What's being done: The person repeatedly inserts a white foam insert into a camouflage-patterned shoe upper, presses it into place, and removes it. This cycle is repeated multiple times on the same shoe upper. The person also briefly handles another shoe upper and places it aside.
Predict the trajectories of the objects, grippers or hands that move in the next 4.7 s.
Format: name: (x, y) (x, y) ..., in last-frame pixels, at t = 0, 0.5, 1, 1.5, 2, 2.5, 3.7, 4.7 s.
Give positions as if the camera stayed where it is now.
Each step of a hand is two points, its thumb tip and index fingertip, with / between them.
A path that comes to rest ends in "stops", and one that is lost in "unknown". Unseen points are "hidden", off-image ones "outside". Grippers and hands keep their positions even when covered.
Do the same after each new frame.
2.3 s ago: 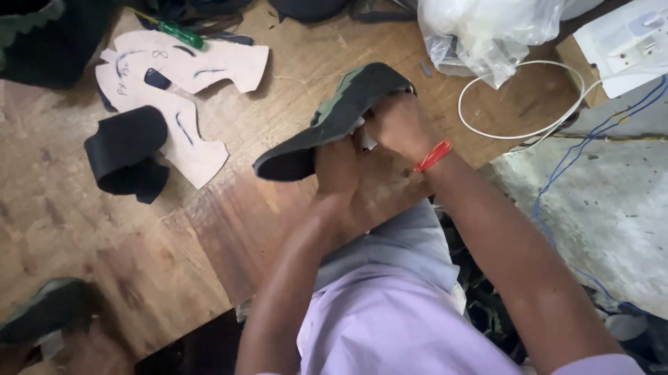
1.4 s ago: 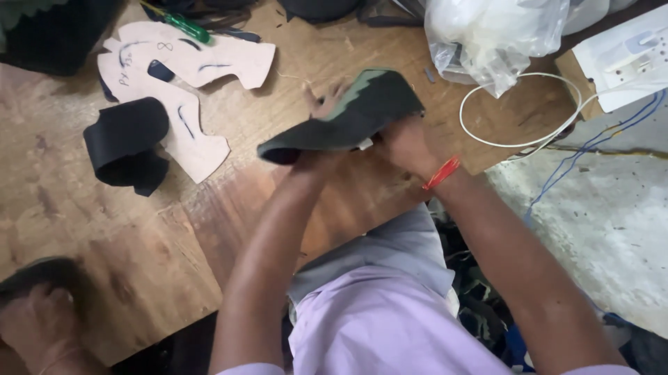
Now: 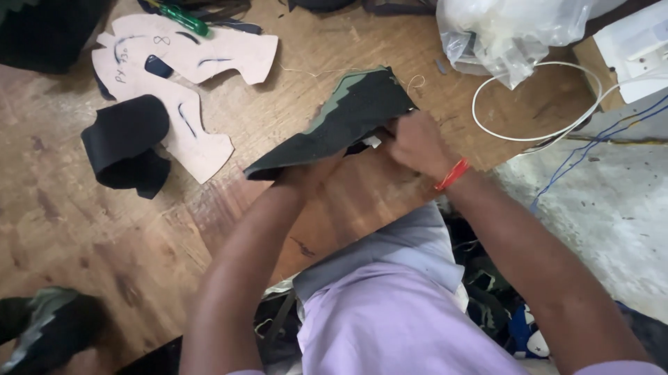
black and green shoe upper: (342, 123) (341, 130) (341, 133) (338, 120) (334, 114) (373, 80) (375, 111) (373, 130)
left hand: (348, 128)/(342, 107) (342, 141)/(339, 118) (335, 133)/(337, 106) (332, 137)/(333, 110) (348, 144)/(356, 118) (367, 138)/(344, 94) (339, 145)/(339, 135) (363, 175)/(355, 146)
right hand: (382, 136)/(388, 133) (377, 152)/(377, 139) (366, 187)/(365, 153) (370, 146)/(365, 135) (348, 160)/(334, 142) (379, 175)/(370, 160) (366, 105)/(363, 84) (374, 170)/(359, 154)

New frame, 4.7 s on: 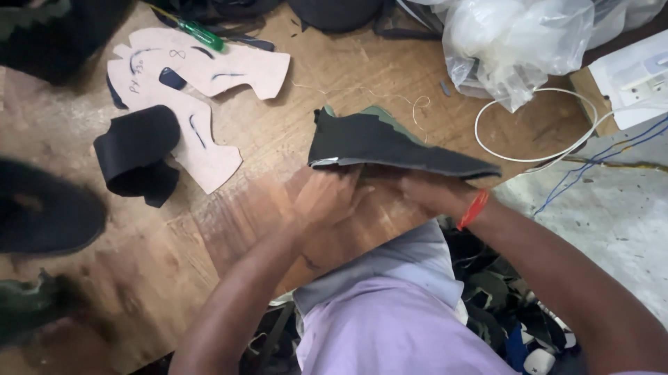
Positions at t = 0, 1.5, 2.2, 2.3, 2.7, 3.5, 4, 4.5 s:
black and green shoe upper: (381, 146) (296, 128) (314, 137) (293, 159) (295, 147) (308, 164) (328, 144) (318, 139)
left hand: (369, 191)/(362, 162) (278, 164)/(270, 162) (374, 226)/(375, 222) (358, 195)/(365, 174) (303, 166)/(305, 133) (323, 152)/(321, 129) (329, 153)/(326, 130) (305, 171)/(303, 153)
right hand: (382, 186)/(367, 169) (317, 181)/(320, 154) (339, 190)/(326, 148) (337, 189)/(321, 149) (340, 161)/(325, 144) (337, 170)/(332, 151) (361, 144)/(351, 128) (358, 160)/(350, 147)

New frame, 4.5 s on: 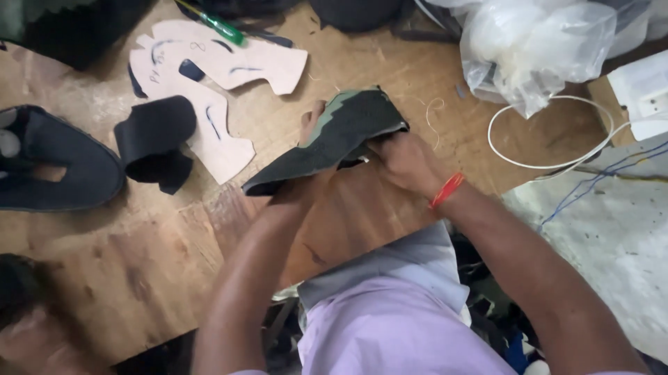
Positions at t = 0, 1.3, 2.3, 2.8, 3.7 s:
black and green shoe upper: (334, 139) (333, 147) (347, 157) (346, 146) (445, 152)
left hand: (318, 169)/(317, 152) (332, 156)/(329, 142) (355, 189)/(353, 181) (323, 220)/(333, 197) (417, 259)/(408, 200)
right hand: (373, 160)/(366, 147) (343, 208)/(337, 162) (364, 159)/(353, 154) (379, 177)/(361, 164) (460, 143)/(441, 128)

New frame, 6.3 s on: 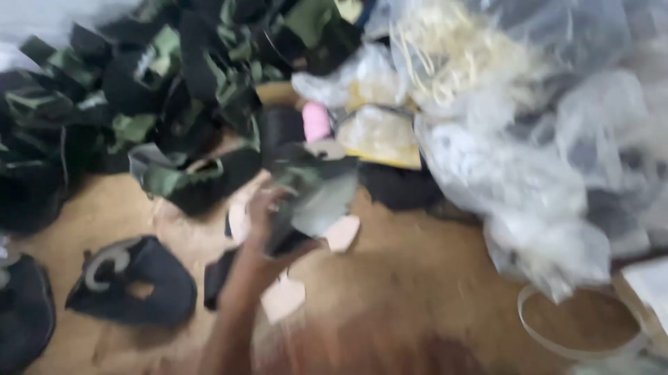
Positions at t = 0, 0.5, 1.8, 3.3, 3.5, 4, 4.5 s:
black and green shoe upper with white lining: (308, 198) outside (385, 316) (415, 267) (436, 277) (403, 285) (434, 255)
left hand: (314, 244)/(282, 191) outside (386, 311)/(391, 284) (391, 337)/(390, 316) (399, 336)/(396, 318) (433, 333)/(425, 294) (426, 331)/(416, 300)
right hand: outside/(425, 338) outside/(482, 368) (430, 338)/(432, 338) (439, 311)/(432, 295) (441, 317)/(446, 299) (413, 300)/(418, 291) (408, 281)/(432, 270)

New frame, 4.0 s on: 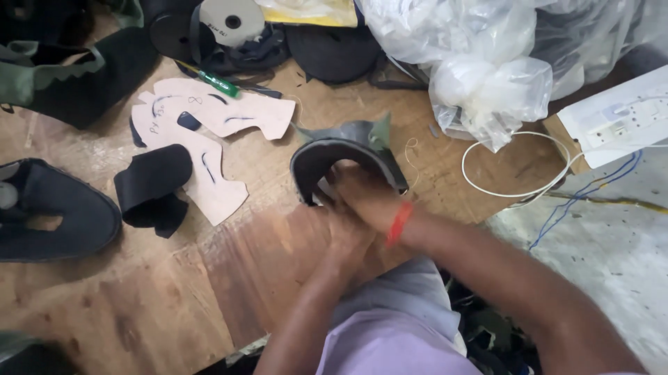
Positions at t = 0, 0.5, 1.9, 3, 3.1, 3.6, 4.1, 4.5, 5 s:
black and green shoe upper with white lining: (347, 156) (373, 124) (349, 133) (357, 150) (357, 165) (362, 156) (371, 184) (375, 169) (389, 163)
left hand: (376, 189)/(366, 157) (371, 191)/(360, 167) (352, 162)/(351, 153) (349, 187)/(352, 163) (350, 190)/(356, 164) (357, 164)/(354, 161) (357, 193)/(359, 180) (353, 219)/(351, 213) (361, 204)/(371, 187)
right hand: (358, 171)/(362, 162) (352, 157)/(374, 144) (367, 207)/(365, 194) (373, 184)/(369, 170) (369, 186)/(368, 170) (376, 175)/(370, 157) (393, 194)/(371, 167) (394, 192)/(391, 171) (415, 174)/(405, 162)

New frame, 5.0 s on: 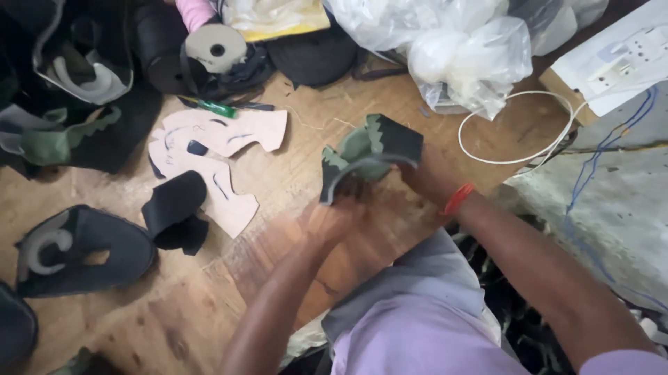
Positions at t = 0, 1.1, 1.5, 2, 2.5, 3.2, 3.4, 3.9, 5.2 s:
black and green shoe upper with white lining: (371, 154) (323, 182) (321, 174) (330, 174) (326, 183) (320, 181) (310, 178) (304, 179) (322, 186)
left hand: (351, 198)/(358, 180) (319, 173)/(315, 151) (343, 182)/(330, 150) (341, 176)/(331, 152) (339, 184)/(332, 162) (324, 176)/(319, 164) (318, 183)/(315, 169) (322, 173)/(311, 161) (327, 205)/(320, 181)
right hand: (397, 160)/(387, 150) (347, 176)/(337, 162) (352, 176)/(341, 165) (362, 176)/(355, 167) (361, 197)/(357, 185) (338, 199)/(344, 173) (358, 186)/(361, 189) (349, 169)/(352, 165) (351, 194)/(354, 179)

